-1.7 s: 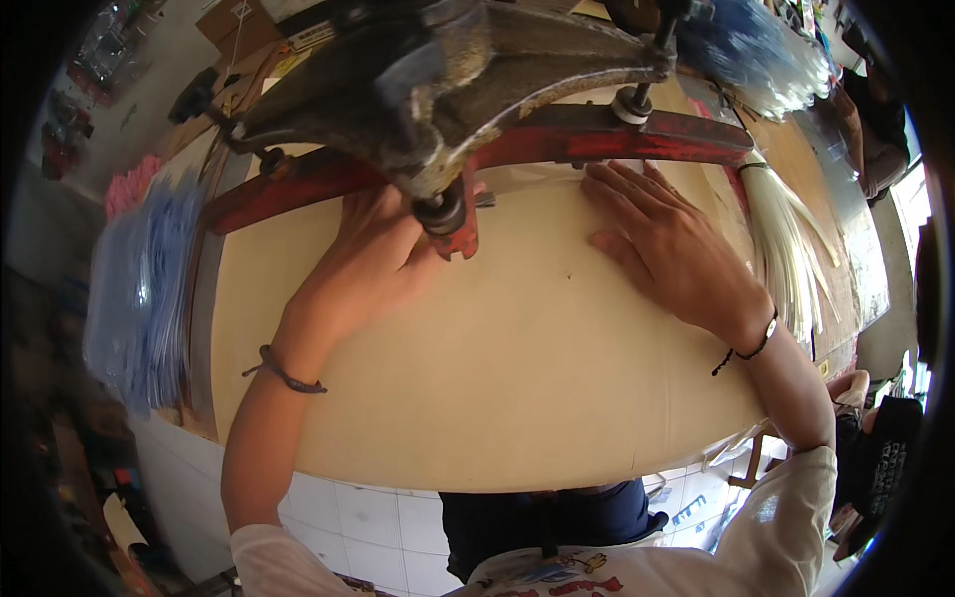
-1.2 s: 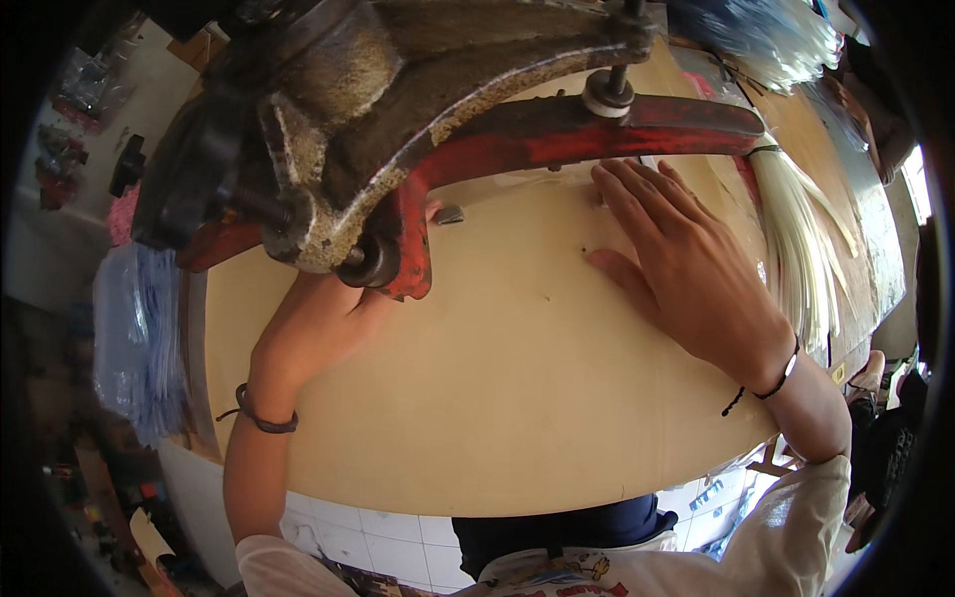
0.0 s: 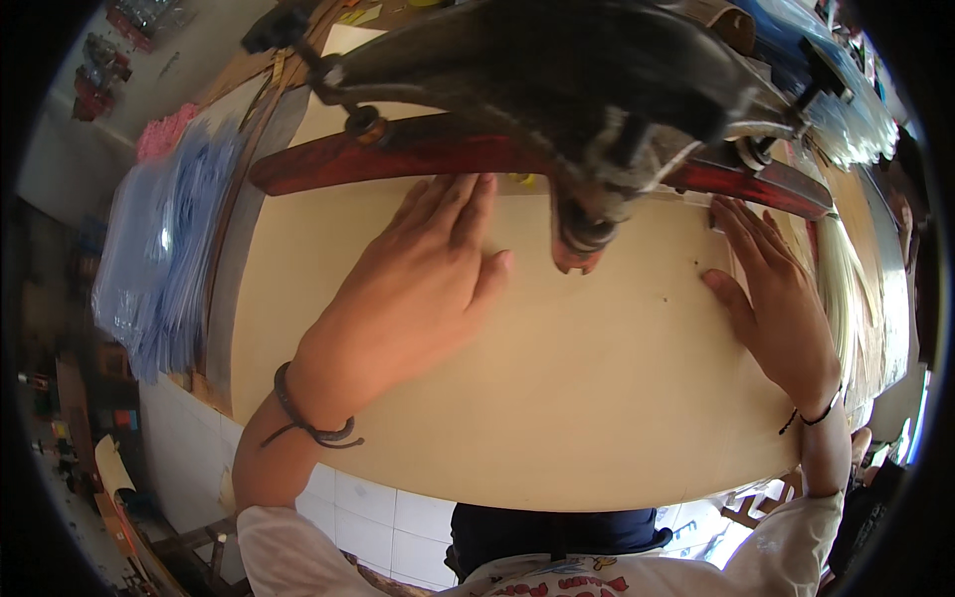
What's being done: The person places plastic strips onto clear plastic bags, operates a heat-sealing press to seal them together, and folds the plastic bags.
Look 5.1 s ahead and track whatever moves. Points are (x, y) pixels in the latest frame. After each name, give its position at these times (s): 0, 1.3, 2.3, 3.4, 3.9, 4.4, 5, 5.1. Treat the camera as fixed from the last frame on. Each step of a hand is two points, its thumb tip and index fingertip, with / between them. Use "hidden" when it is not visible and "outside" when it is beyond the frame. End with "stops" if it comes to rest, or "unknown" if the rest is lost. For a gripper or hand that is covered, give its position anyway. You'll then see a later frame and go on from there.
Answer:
clear plastic bag: (634, 199) (631, 205) (637, 193) (620, 194) (621, 200) (554, 188) stops
left hand: (489, 256)/(478, 200) (489, 264)/(466, 190) (484, 263)/(478, 193) (478, 261)/(474, 203) (466, 263)/(447, 201) (476, 260)/(461, 187) stops
right hand: (713, 272)/(722, 208) (696, 288)/(718, 221) (711, 292)/(743, 206) (719, 286)/(740, 215) (710, 295)/(736, 219) (719, 292)/(731, 214) (724, 284)/(734, 207) (724, 283)/(737, 206)

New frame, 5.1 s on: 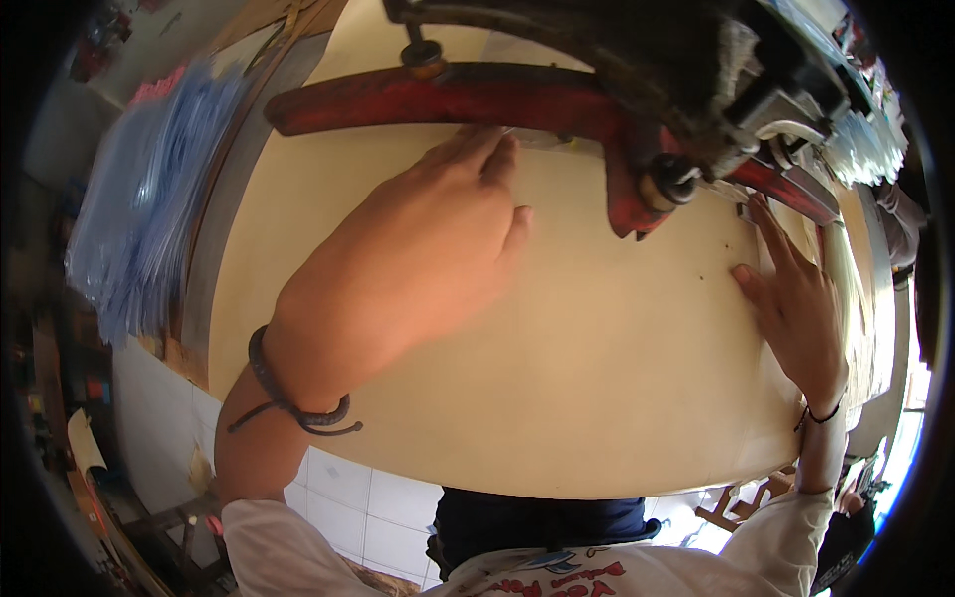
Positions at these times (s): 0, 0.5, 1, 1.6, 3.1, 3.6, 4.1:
clear plastic bag: (594, 148) (659, 170) (659, 169) (656, 175) (630, 138) (645, 138) (611, 134)
left hand: (517, 216)/(502, 144) (493, 219)/(473, 154) (494, 220)/(482, 154) (505, 218)/(489, 144) (536, 235)/(495, 132) (541, 252)/(512, 131) (544, 338)/(488, 125)
right hand: (743, 270)/(759, 197) (728, 277)/(756, 204) (726, 275)/(759, 209) (731, 277)/(752, 209) (775, 276)/(769, 197) (770, 262)/(773, 195) (747, 259)/(763, 198)

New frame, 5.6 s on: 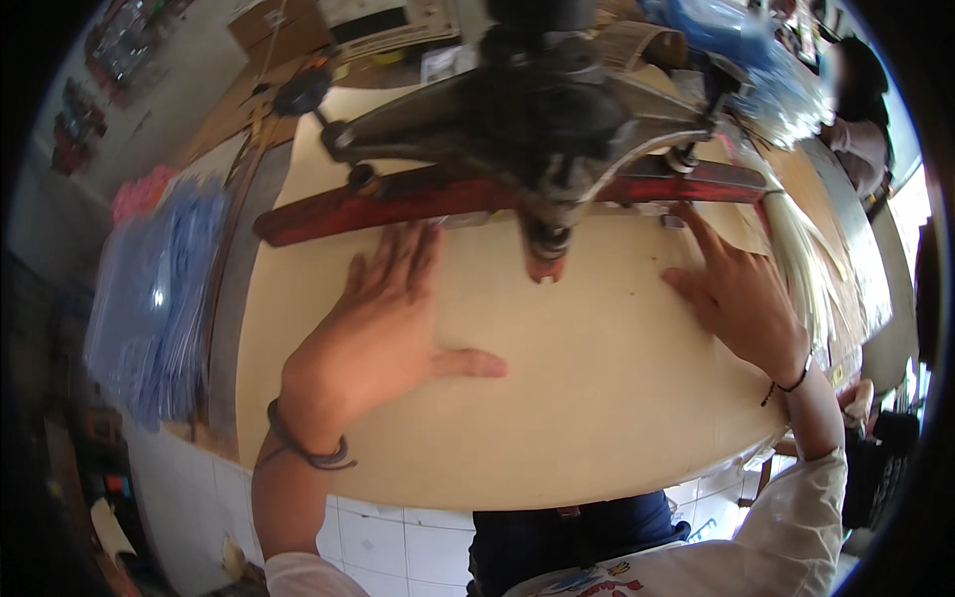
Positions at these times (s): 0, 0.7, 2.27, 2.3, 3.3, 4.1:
clear plastic bag: (575, 216) (507, 219) (569, 216) stops
right hand: (676, 276)/(689, 209) (676, 275)/(675, 210) (670, 276)/(680, 207) (670, 276)/(679, 205) (729, 297)/(715, 266) (799, 222)/(799, 221)

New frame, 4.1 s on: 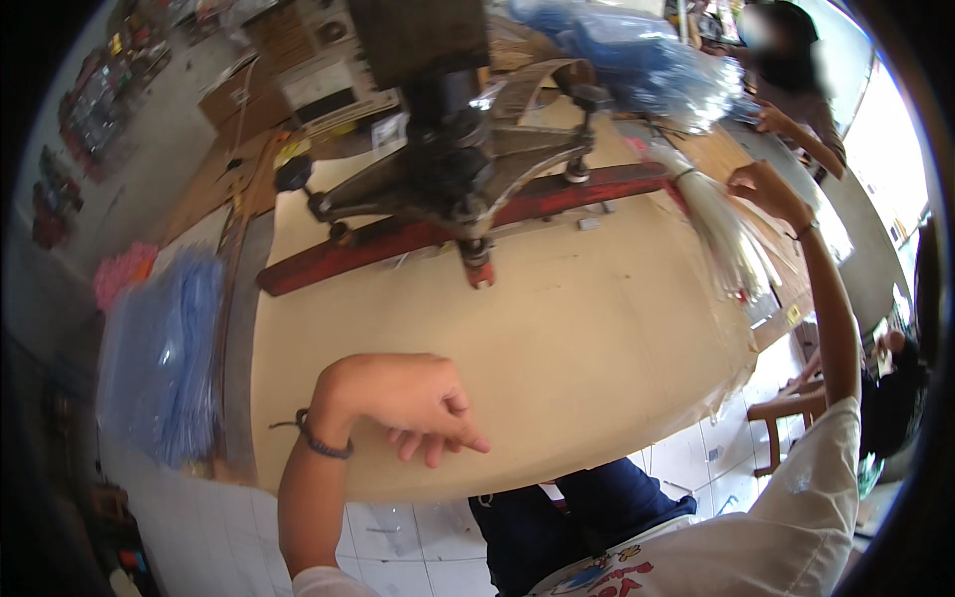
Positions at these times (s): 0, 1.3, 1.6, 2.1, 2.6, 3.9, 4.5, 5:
translucent plastic strip: hidden hidden (648, 347) (560, 368) (512, 319) (511, 318) (512, 311) (512, 310)
left hand: (488, 447)/(444, 452) (471, 462)/(445, 452) (527, 429)/(522, 378) (526, 391)/(512, 383) (451, 340)/(462, 347) (430, 301)/(435, 284) (439, 289)/(438, 283) (440, 290)/(436, 284)
right hand: (730, 190)/(732, 189) (785, 128)/(777, 127) (665, 341)/(667, 335) (599, 358)/(591, 353) (605, 308)/(591, 303) (588, 294)/(565, 279) stops

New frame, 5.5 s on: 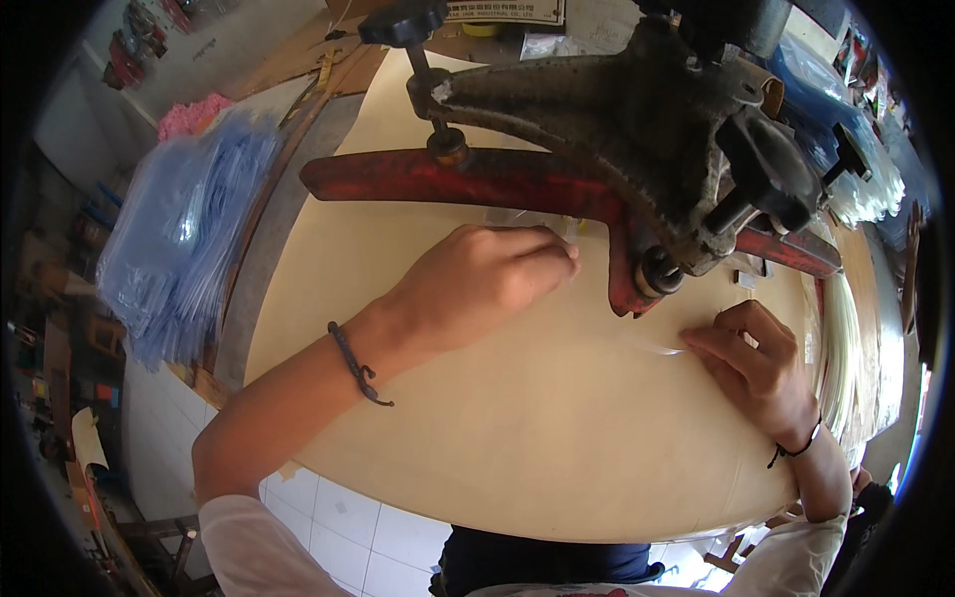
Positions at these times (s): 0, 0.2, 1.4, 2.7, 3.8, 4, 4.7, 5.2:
translucent plastic strip: (627, 340) (628, 341) (645, 297) (653, 284) (655, 283) (658, 301) (650, 292) (650, 292)
left hand: (553, 272)/(555, 268) (554, 274)/(558, 268) (515, 262)/(538, 238) (509, 272)/(543, 230) (514, 273)/(546, 220) (515, 269)/(558, 225) (437, 385)/(427, 372) (430, 373)/(411, 365)
right hand: (704, 352)/(693, 334) (703, 353)/(693, 335) (714, 308)/(712, 287) (715, 298)/(712, 282) (712, 304)/(711, 288) (721, 303)/(718, 292) (706, 366)/(702, 364) (706, 381)/(702, 382)

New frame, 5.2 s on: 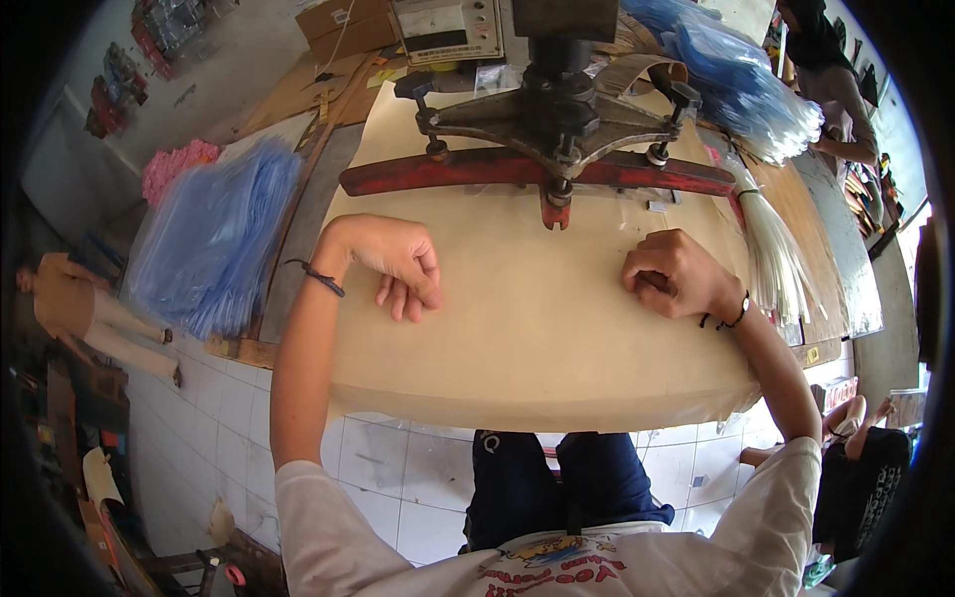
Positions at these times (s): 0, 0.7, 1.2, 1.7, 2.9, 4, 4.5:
right hand: (643, 285)/(639, 286) (639, 285)/(632, 287) (631, 286)/(628, 287) (634, 284)/(630, 285) (639, 280)/(634, 282) (694, 234)/(689, 240) (671, 265)/(666, 267)

